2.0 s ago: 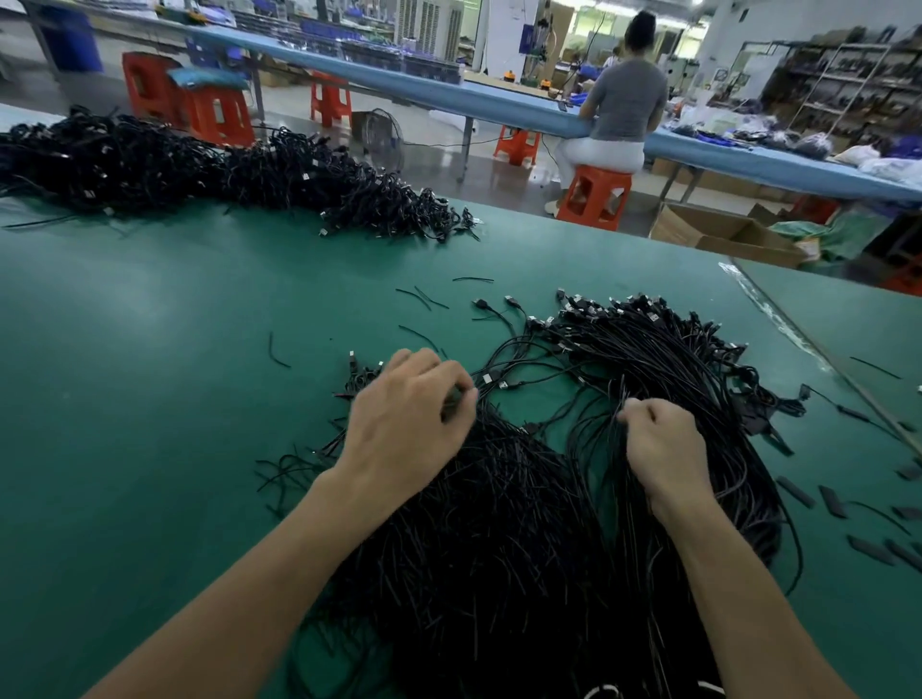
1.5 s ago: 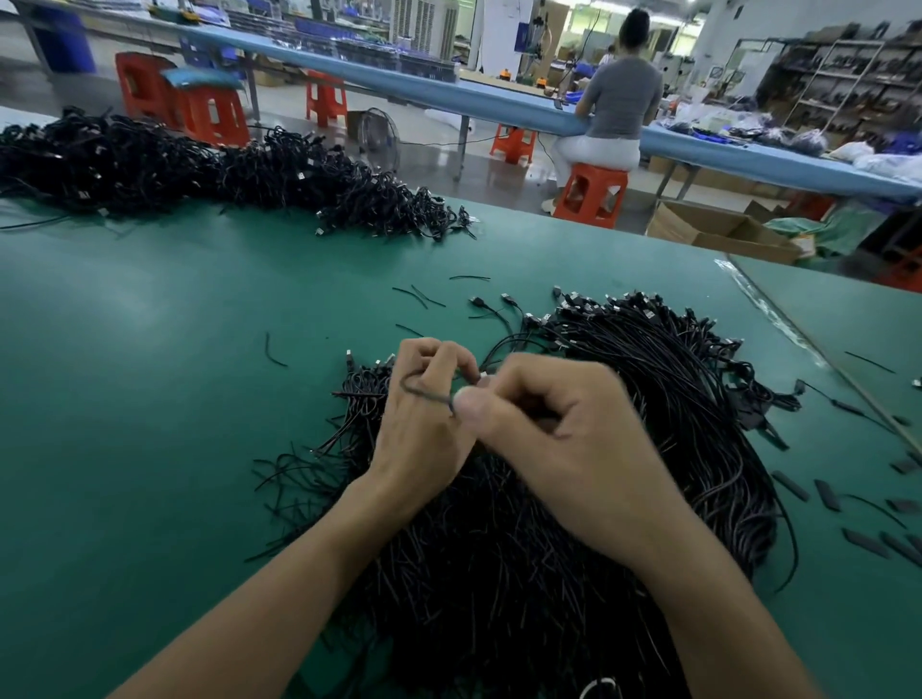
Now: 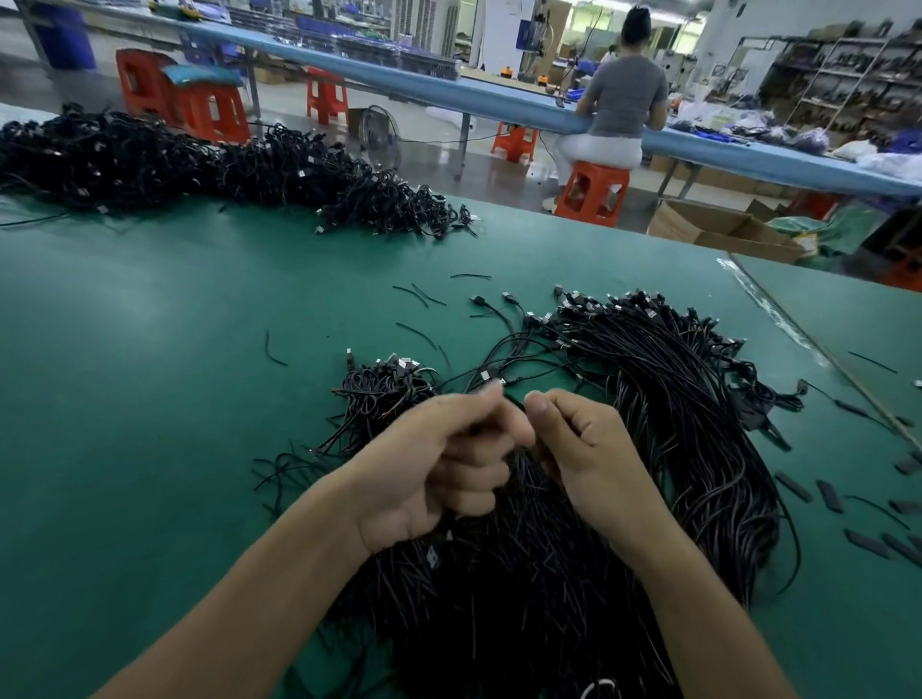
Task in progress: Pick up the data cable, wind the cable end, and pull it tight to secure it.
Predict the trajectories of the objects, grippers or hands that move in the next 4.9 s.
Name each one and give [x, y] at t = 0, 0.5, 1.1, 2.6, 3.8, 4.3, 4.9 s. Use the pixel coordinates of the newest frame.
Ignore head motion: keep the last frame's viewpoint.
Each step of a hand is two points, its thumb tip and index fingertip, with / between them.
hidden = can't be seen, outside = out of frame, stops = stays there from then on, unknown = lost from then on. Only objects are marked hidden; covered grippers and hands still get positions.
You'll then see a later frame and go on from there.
black USB data cable: [497, 411] [493, 449] [458, 428] [482, 457] [434, 410] [453, 415] [471, 424]
thin black twist tie: hidden hidden hidden hidden hidden [504, 447] [458, 405]
left hand: [505, 380]/[524, 435] [510, 405]/[521, 477] [462, 351]/[499, 347] [512, 410]/[477, 482] [421, 362]/[439, 441] [452, 372]/[464, 429] [458, 362]/[518, 372]
right hand: [527, 393]/[518, 444] [500, 434]/[506, 459] [480, 468]/[498, 514] [497, 440]/[511, 443] [483, 488]/[493, 490] [500, 447]/[508, 457] [495, 420]/[492, 419]

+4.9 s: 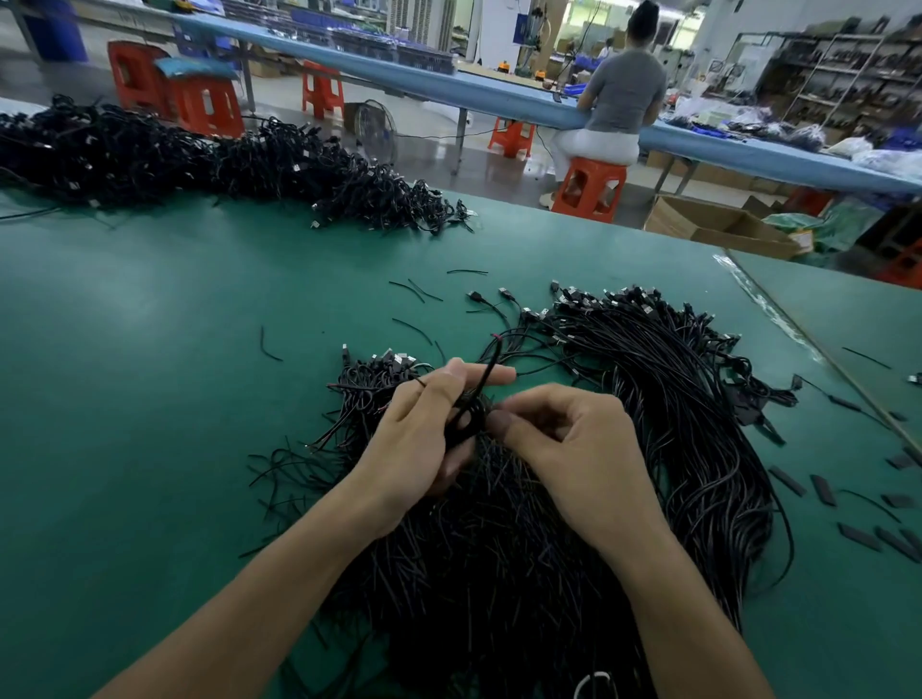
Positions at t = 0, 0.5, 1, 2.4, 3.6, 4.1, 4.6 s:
black USB data cable: [467, 418] [456, 413] [459, 469] [452, 517] [455, 503] [475, 484] [513, 401]
thin black twist tie: [454, 399] [436, 404] hidden hidden hidden hidden hidden
left hand: [454, 356]/[514, 367] [444, 353]/[465, 433] [499, 416]/[470, 473] [501, 517]/[505, 496] [509, 462]/[518, 484] [507, 452]/[532, 449] [487, 413]/[521, 407]
right hand: [491, 415]/[488, 414] [469, 443]/[464, 447] [474, 459]/[475, 466] [493, 470]/[490, 472] [495, 462]/[485, 454] [512, 440]/[510, 441] [530, 394]/[522, 398]

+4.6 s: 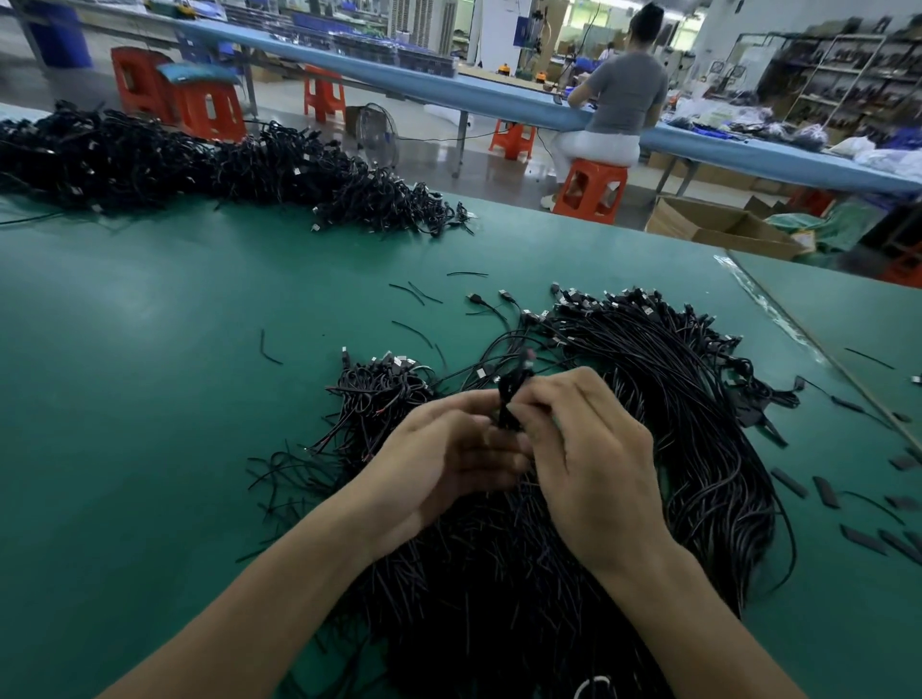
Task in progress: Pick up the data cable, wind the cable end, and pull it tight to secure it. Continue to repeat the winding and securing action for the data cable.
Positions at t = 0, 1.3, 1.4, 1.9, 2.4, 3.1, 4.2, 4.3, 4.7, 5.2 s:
black USB data cable: [510, 404] [495, 401] [495, 406] [508, 413] [497, 413] [399, 376] hidden hidden hidden hidden
black USB data cable: hidden hidden hidden hidden hidden hidden [493, 373] [500, 395] [521, 428] [521, 420]
left hand: [484, 416]/[518, 410] [459, 376]/[526, 405] [450, 356]/[529, 386] [524, 469]/[488, 427] [498, 392]/[513, 412] [399, 360]/[403, 357] [393, 285]/[399, 340] [401, 287]/[391, 339] [489, 360]/[486, 381] [532, 395]/[512, 482]
right hand: [527, 397]/[519, 401] [504, 424]/[500, 433] [503, 432]/[498, 440] [511, 422]/[507, 424] [498, 429]/[492, 428] [586, 463]/[606, 487] [618, 401]/[656, 458] [634, 426]/[650, 466] [533, 394]/[502, 448] [556, 377]/[546, 417]

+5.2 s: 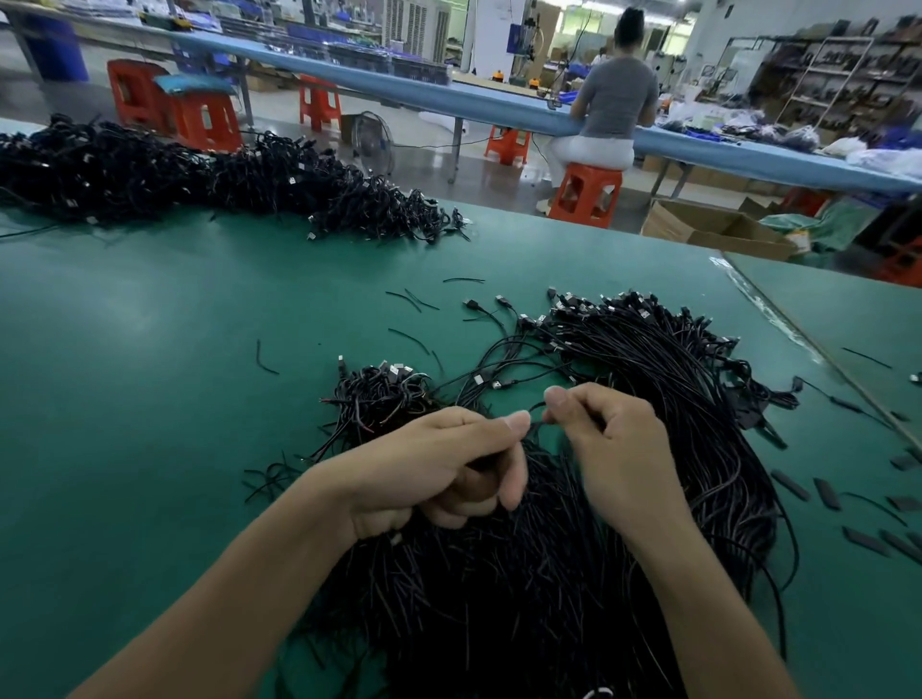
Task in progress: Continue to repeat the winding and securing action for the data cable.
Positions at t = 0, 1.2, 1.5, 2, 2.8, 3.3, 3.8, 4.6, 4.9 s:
black USB data cable: [519, 429] [491, 458] [454, 429] [479, 469] [476, 454] [440, 414] [437, 417] [476, 454] [467, 445]
thin black twist tie: hidden hidden hidden hidden hidden hidden hidden [465, 417] [434, 414]
left hand: [528, 404]/[510, 494] [506, 398]/[528, 456] [480, 368]/[474, 428] [499, 406]/[523, 465] [493, 419]/[524, 473] [444, 370]/[424, 438] [431, 368]/[451, 442] [477, 398]/[536, 389] [459, 380]/[523, 383]
right hand: [553, 385]/[543, 425] [501, 439]/[500, 457] [506, 416]/[498, 433] [475, 477]/[475, 493] [488, 444]/[499, 449] [514, 451]/[534, 481] [463, 477]/[471, 452] [494, 452]/[485, 421] [495, 442]/[474, 437]

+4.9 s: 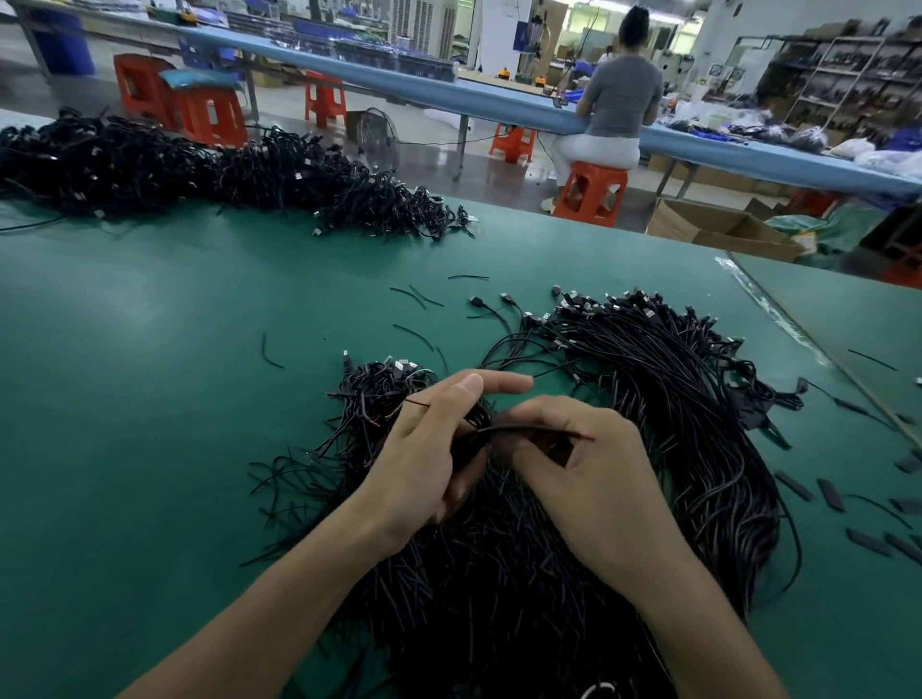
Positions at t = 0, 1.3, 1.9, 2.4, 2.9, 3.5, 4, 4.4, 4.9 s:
black USB data cable: [473, 438] [465, 500] [484, 509] [479, 513] [468, 515] [492, 448] [499, 402] [532, 438] [523, 420]
left hand: [465, 374]/[529, 378] [503, 544]/[499, 538] [531, 565]/[533, 546] [526, 537]/[519, 520] [510, 475]/[542, 490] [497, 400]/[515, 449] [473, 373]/[527, 393] [551, 448]/[513, 345] [526, 425]/[526, 421]
right hand: [500, 436]/[480, 430] [476, 485]/[467, 477] [473, 490]/[490, 482] [483, 477]/[495, 482] [499, 465]/[508, 478] [512, 437]/[516, 444] [506, 418]/[485, 438] [520, 423]/[521, 434] [537, 418]/[533, 424]

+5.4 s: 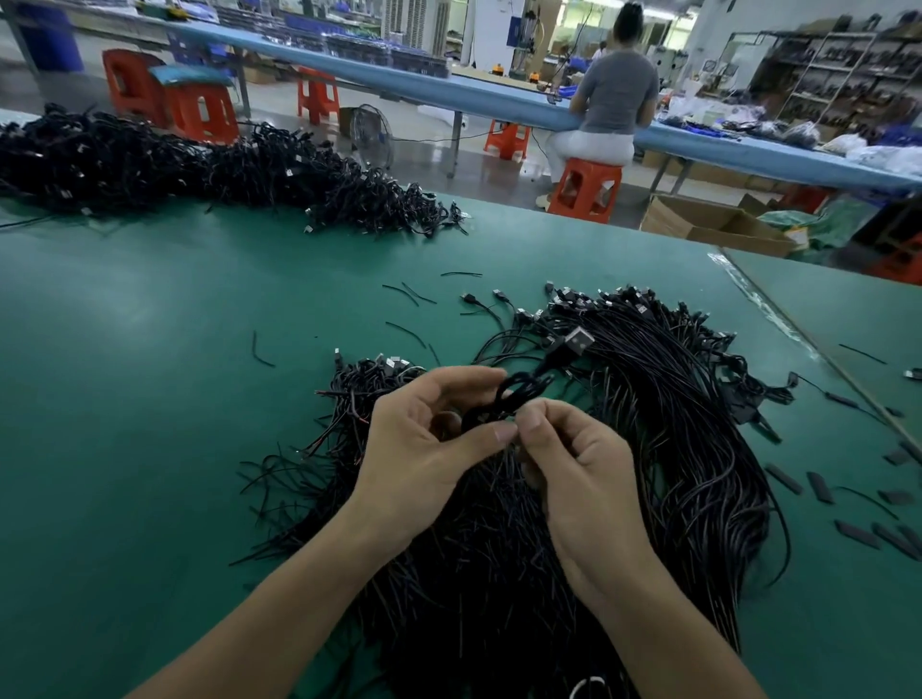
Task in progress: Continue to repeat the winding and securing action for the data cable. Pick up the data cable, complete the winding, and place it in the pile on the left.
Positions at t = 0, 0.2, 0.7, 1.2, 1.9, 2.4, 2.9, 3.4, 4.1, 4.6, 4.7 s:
black USB data cable: [507, 402] [508, 424] [468, 430] [501, 441] [492, 427] [490, 422] [493, 427] [504, 403] [385, 370] hidden hidden
black USB data cable: hidden hidden hidden hidden hidden hidden hidden hidden [612, 437] [530, 375] [507, 385]
left hand: [518, 432]/[507, 377] [513, 434]/[505, 402] [461, 390]/[474, 414] [484, 446]/[514, 399] [488, 449]/[496, 426] [506, 457]/[516, 398] [528, 457]/[521, 410] [491, 435]/[498, 432] [382, 364]/[392, 336] [506, 419]/[516, 353] [503, 424]/[519, 356]
right hand: [519, 411]/[508, 433] [518, 424]/[507, 440] [494, 432]/[491, 452] [511, 425]/[501, 440] [491, 448]/[487, 450] [504, 445]/[490, 446] [508, 411]/[500, 426] [509, 414]/[505, 424] [618, 444]/[619, 463] [526, 369]/[526, 405] [434, 423]/[448, 460]

